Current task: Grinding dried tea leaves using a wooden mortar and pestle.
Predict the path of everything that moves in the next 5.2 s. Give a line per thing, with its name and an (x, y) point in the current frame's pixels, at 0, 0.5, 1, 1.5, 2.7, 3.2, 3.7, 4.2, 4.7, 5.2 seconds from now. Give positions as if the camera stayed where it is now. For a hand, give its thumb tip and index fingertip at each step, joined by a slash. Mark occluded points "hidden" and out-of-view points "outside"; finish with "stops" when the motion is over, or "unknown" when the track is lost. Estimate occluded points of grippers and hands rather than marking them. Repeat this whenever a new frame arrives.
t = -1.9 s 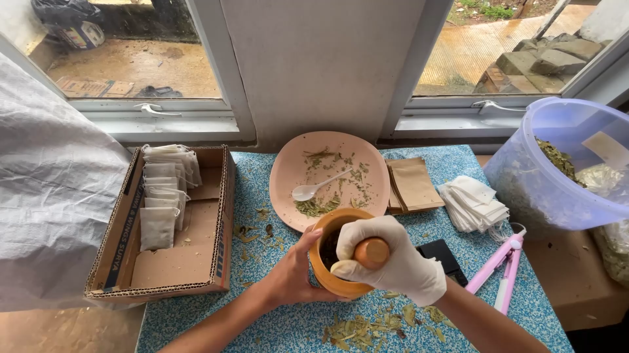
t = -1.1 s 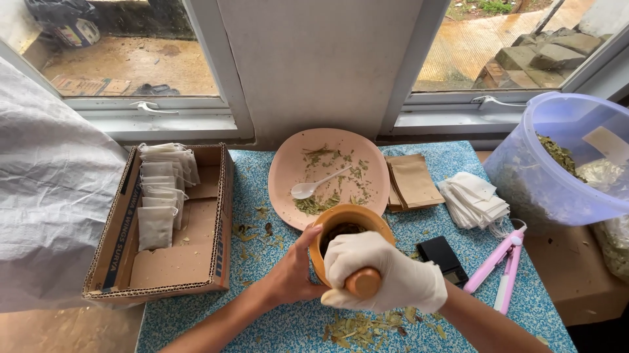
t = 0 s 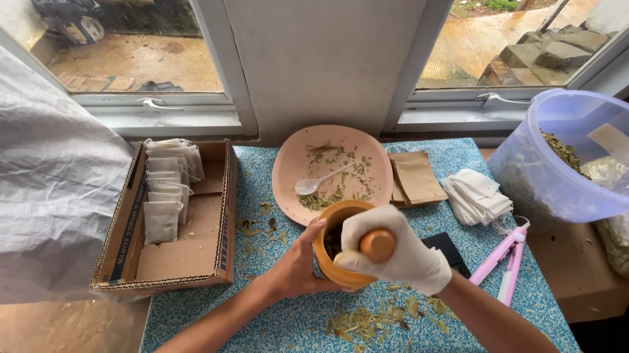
wooden pestle: (375, 245) (386, 225) (384, 218) (389, 248) (385, 217) (395, 235) (385, 249) (388, 230) (404, 246) (378, 228)
right hand: (333, 256)/(356, 258) (348, 240)/(358, 240) (342, 232)/(359, 235) (341, 261)/(366, 267) (349, 228)/(364, 231) (346, 248)/(368, 247) (344, 274)/(365, 269) (344, 243)/(363, 245) (354, 254)/(376, 263) (334, 238)/(353, 238)

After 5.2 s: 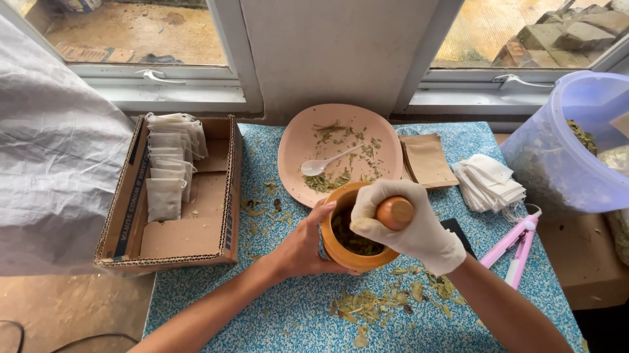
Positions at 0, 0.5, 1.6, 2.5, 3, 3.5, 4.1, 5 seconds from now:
wooden pestle: (392, 214) (394, 211) (410, 249) (413, 241) (404, 254) (409, 210) (384, 211) (412, 212)
right hand: (345, 223)/(365, 223) (348, 226)/(363, 225) (363, 269)/(382, 258) (361, 271)/(389, 261) (365, 286)/(380, 263) (368, 244)/(383, 236) (337, 222)/(352, 224) (374, 215)/(376, 229)

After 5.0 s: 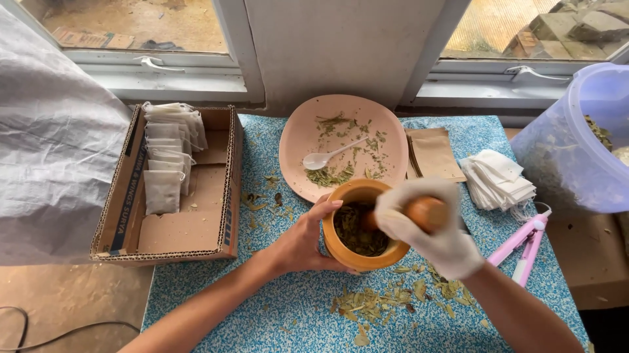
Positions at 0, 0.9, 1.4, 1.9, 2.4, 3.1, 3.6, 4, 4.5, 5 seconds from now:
wooden pestle: (420, 213) (406, 218) (430, 201) (421, 209) (415, 203) (418, 210) (416, 215) (402, 224) (416, 213) (415, 220)
right hand: (379, 215)/(381, 230) (360, 223)/(376, 233) (392, 202)/(403, 217) (369, 211)/(378, 215) (363, 211)/(384, 214) (395, 229)/(394, 232) (391, 237)/(389, 237) (354, 236)/(378, 234) (367, 225)/(385, 227) (367, 238)/(386, 237)

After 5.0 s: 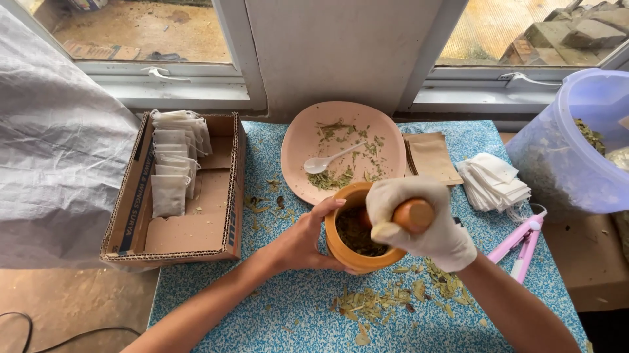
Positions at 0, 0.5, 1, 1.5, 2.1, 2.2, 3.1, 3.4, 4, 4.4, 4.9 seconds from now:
wooden pestle: (409, 216) (400, 194) (397, 205) (392, 218) (395, 202) (397, 198) (408, 203) (402, 209) (414, 227) (396, 213) (393, 204)
right hand: (364, 234)/(382, 233) (360, 193)/(373, 205) (354, 223)/(370, 222) (353, 239)/(365, 237) (358, 222)/(367, 218) (356, 220)/(369, 217) (362, 216)/(377, 212) (364, 229)/(378, 226) (367, 249)/(388, 243) (351, 231)/(368, 228) (351, 222)/(366, 219)

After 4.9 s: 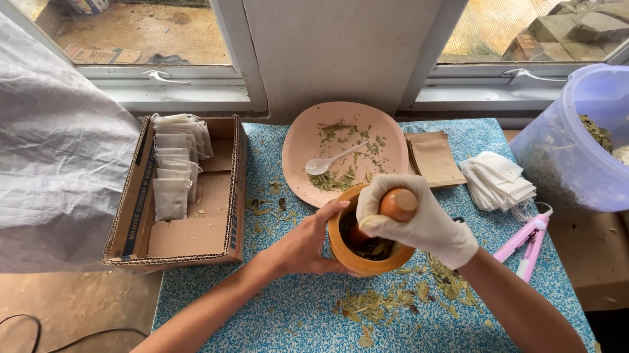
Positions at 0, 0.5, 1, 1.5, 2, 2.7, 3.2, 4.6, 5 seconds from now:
wooden pestle: (395, 207) (395, 211) (392, 216) (394, 221) (383, 252) (420, 205) (409, 252) (410, 203) (435, 254)
right hand: (353, 225)/(368, 222) (354, 228)/(367, 225) (350, 226)/(364, 225) (355, 252)/(370, 235) (347, 288)/(370, 263) (417, 222)/(398, 223) (358, 272)/(382, 268) (380, 221)/(385, 225) (392, 285)/(406, 268)

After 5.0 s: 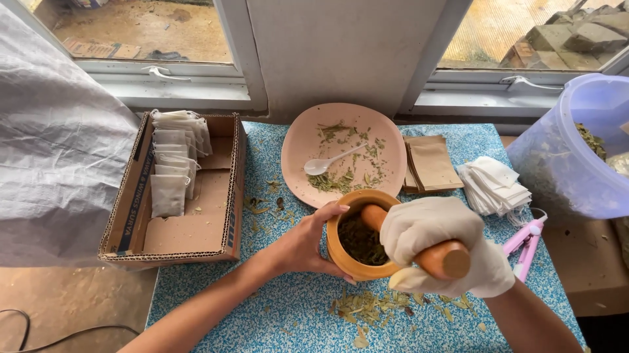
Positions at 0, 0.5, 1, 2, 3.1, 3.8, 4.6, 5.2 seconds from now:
wooden pestle: (432, 254) (427, 217) (399, 251) (381, 230) (422, 191) (392, 211) (396, 225) (405, 252)
right hand: (390, 284)/(404, 267) (402, 244)/(401, 237) (348, 270)/(374, 267) (342, 254)/(361, 249) (395, 200)/(401, 206) (345, 226)/(360, 229) (353, 234)/(370, 238) (357, 265)/(382, 269)

